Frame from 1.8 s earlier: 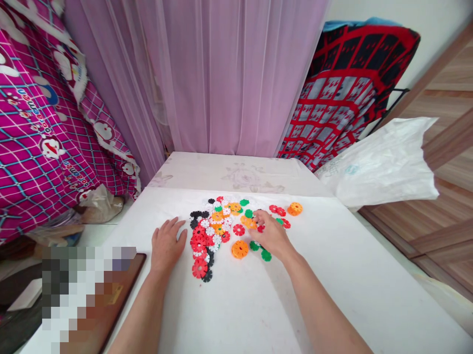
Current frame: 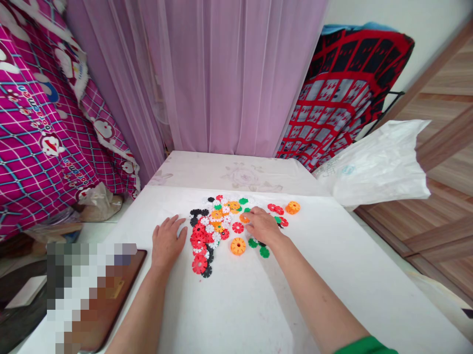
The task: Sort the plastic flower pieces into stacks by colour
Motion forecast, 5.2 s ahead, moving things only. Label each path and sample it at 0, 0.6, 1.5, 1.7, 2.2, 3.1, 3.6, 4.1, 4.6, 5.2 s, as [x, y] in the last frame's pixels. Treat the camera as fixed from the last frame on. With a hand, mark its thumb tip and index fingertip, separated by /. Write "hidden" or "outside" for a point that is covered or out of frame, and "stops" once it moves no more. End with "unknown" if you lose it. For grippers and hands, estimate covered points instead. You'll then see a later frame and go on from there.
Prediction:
orange flower piece: [245, 217] [251, 216] [239, 243] [238, 245] [238, 245] hidden hidden hidden hidden hidden
orange flower piece: [234, 206] [234, 206] [234, 206] [234, 206] [237, 207] [240, 244] [239, 245] [239, 245] hidden hidden
orange flower piece: hidden hidden hidden hidden hidden [230, 205] [231, 205] [232, 208] [245, 238] [239, 245]
right hand: [250, 224]/[243, 219] [250, 224]/[249, 216] [247, 246]/[243, 236] [248, 221]/[242, 221] [235, 210]/[237, 203] [244, 251]/[235, 244] [236, 210]/[231, 207] [231, 212]/[230, 201] [246, 247]/[241, 236] [243, 235]/[240, 229]

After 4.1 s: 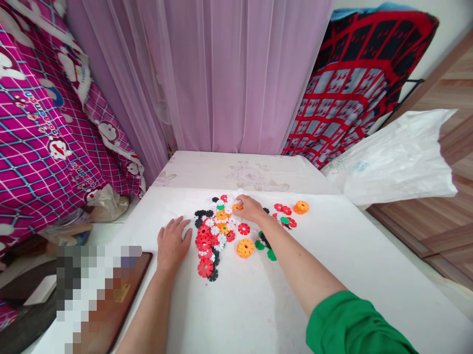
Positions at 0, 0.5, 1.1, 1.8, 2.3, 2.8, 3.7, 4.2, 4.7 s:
orange flower piece: [237, 208] [251, 240] [245, 246] [245, 246] [245, 246] hidden hidden hidden hidden
yellow-orange flower piece: [244, 213] [244, 213] [244, 213] [245, 209] [251, 231] [247, 244] stops
yellow-orange flower piece: hidden hidden hidden hidden [221, 215] [221, 215] [222, 215] [242, 217] [254, 220]
right hand: [236, 212]/[235, 201] [252, 249]/[247, 237] [249, 237]/[246, 230] [244, 214]/[242, 206] [254, 228]/[251, 224] [251, 240]/[248, 240] [222, 219]/[218, 213] [241, 223]/[235, 219] [255, 225]/[249, 218]

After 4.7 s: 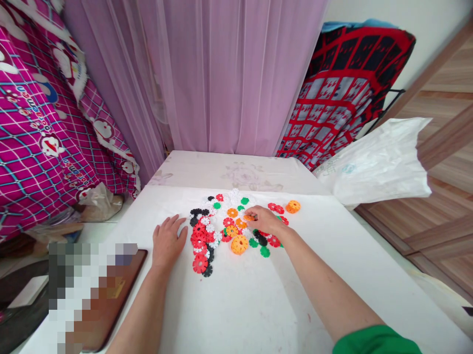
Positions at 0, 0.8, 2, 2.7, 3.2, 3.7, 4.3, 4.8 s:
yellow-orange flower piece: [248, 218] [244, 239] [241, 241] stops
right hand: [249, 223]/[244, 217] [248, 235]/[250, 237] [238, 252]/[243, 228] [246, 230]/[246, 223] [259, 223]/[256, 221] [259, 223]/[256, 221] [260, 223]/[256, 221] [268, 234]/[266, 225]

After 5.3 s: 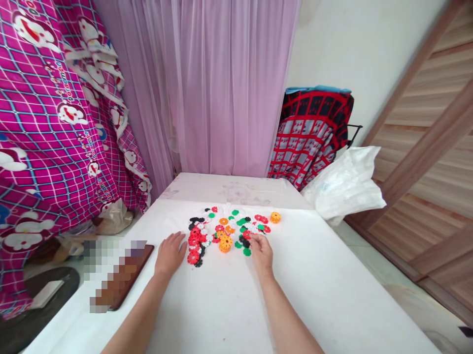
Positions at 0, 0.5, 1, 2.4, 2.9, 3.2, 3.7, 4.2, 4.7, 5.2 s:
orange flower piece: [230, 229] [230, 229] [230, 229] [229, 242] [227, 245] [227, 245] [227, 245] hidden hidden hidden
yellow-orange flower piece: [221, 234] [221, 234] [221, 234] [221, 234] [221, 234] [222, 234] [223, 227] [230, 243] [229, 248] [229, 248]
right hand: [250, 238]/[251, 237] [250, 242]/[249, 244] [237, 230]/[227, 226] [232, 246]/[225, 230] [230, 230]/[226, 233] [225, 240]/[220, 234] [226, 225]/[222, 228] [228, 238]/[230, 239] [229, 224]/[226, 220] [228, 226]/[226, 216]

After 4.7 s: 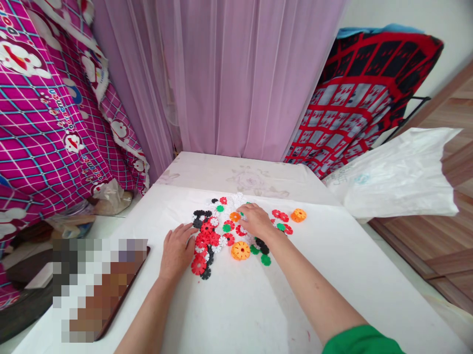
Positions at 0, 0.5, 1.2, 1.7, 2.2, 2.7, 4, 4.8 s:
orange flower piece: [235, 216] [239, 217] [241, 248] hidden hidden hidden hidden hidden
small stack of orange flower pieces: hidden hidden hidden [239, 246] [241, 247] [240, 245] [268, 238] [302, 228]
left hand: [191, 237]/[198, 231] [191, 237]/[198, 231] [207, 245]/[211, 230] [232, 256]/[234, 239] [220, 251]/[222, 237] [214, 248]/[214, 235] stops
right hand: [241, 221]/[237, 215] [241, 224]/[238, 211] [258, 250]/[249, 244] [255, 255]/[250, 259] [237, 266]/[244, 229] [234, 252]/[242, 228] [263, 243]/[265, 229] [300, 230]/[300, 222]

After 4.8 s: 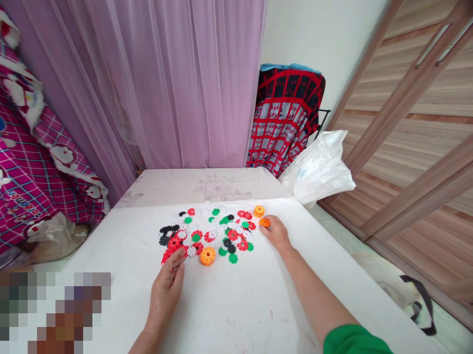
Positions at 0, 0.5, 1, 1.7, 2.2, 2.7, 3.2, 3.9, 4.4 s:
bunch of red, green and white flower pieces: [238, 234] [238, 234] [238, 234] [238, 234] [236, 236] [222, 237] [217, 236] [213, 231] [212, 229]
left hand: [185, 263]/[183, 251] [185, 264]/[183, 251] [185, 264]/[183, 252] [186, 264]/[185, 252] [184, 264]/[183, 252] [175, 253]/[174, 242] stops
right hand: [263, 225]/[263, 218] [266, 228]/[268, 223] [266, 226]/[264, 224] [257, 218]/[255, 214] [239, 220]/[237, 213] [216, 220]/[212, 215] [221, 215]/[220, 211] [216, 245]/[213, 228] [209, 267]/[211, 246]

